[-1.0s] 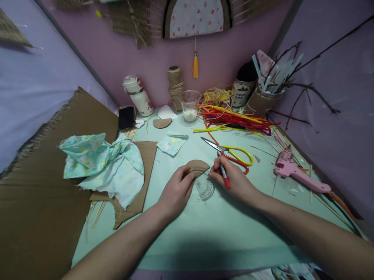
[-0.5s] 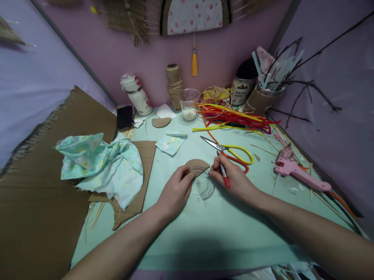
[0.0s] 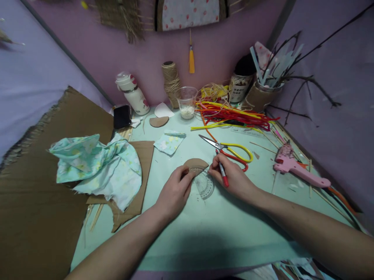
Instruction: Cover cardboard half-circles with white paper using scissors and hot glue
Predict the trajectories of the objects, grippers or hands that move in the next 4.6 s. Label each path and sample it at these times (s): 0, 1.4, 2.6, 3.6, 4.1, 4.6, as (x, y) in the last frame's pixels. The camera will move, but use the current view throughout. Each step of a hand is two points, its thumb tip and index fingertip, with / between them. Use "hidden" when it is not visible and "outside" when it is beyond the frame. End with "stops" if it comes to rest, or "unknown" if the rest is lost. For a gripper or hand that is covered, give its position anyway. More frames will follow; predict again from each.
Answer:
red and grey pen: (223, 170) (223, 169) (235, 177) (223, 173) (222, 172) (220, 179)
left hand: (191, 181)/(197, 173) (190, 181)/(195, 167) (190, 180)/(194, 182) (189, 181)/(188, 159) stops
right hand: (211, 169)/(215, 168) (212, 170)/(217, 168) (215, 176)/(226, 177) (208, 174)/(214, 171) (207, 176)/(212, 170) (212, 182)/(208, 184)

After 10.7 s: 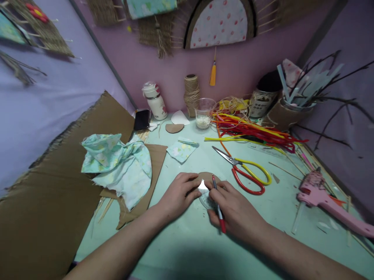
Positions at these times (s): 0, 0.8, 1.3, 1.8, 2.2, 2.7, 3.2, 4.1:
right hand: (213, 206)/(207, 196) (213, 206)/(209, 200) (214, 208)/(209, 198) (216, 208)/(210, 200) (215, 208)/(209, 199) (215, 208)/(208, 198) (217, 208)/(216, 202) (213, 208)/(203, 192)

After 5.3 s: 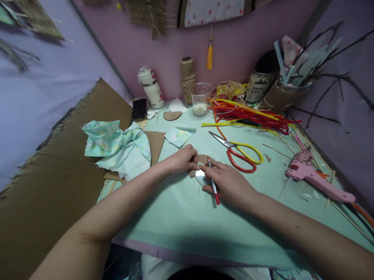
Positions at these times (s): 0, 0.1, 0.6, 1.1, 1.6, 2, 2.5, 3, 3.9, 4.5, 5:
red and grey pen: (213, 182) (213, 182) (213, 181) (213, 181) (215, 182) (215, 183) (216, 183) (216, 181) (236, 205) (237, 206) (212, 185)
right hand: (206, 187)/(198, 171) (206, 187)/(198, 171) (207, 188)/(201, 173) (206, 186)/(202, 176) (206, 187)/(200, 173) (204, 185)/(207, 183) (203, 185)/(208, 183) (203, 186)/(208, 182) (226, 201)/(225, 198) (228, 201)/(225, 198) (198, 182)/(204, 180)

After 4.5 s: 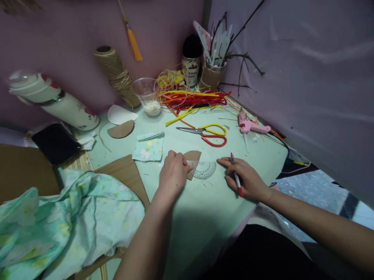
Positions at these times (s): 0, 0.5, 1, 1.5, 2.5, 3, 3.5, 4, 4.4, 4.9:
clear plastic protractor: (202, 168) (200, 169) (199, 170) (199, 169) (197, 170) (198, 170) (207, 160) (200, 164) (198, 166) (197, 162)
red and grey pen: (237, 176) (215, 174) (212, 171) (213, 170) (209, 168) (209, 169) (223, 163) (214, 164) (208, 175) (207, 162)
left hand: (189, 164)/(186, 165) (189, 165)/(186, 165) (189, 165)/(186, 165) (189, 165)/(186, 165) (189, 165)/(185, 165) (189, 165)/(185, 165) (184, 159)/(185, 164) (184, 164)/(185, 163) (185, 163)/(185, 163) (199, 176)/(201, 162)
right hand: (228, 176)/(227, 176) (203, 181)/(207, 176) (200, 177)/(203, 171) (202, 178)/(205, 170) (199, 175)/(200, 166) (198, 176)/(199, 167) (211, 160)/(215, 161) (205, 168)/(207, 162) (200, 183)/(199, 176) (203, 178)/(194, 171)

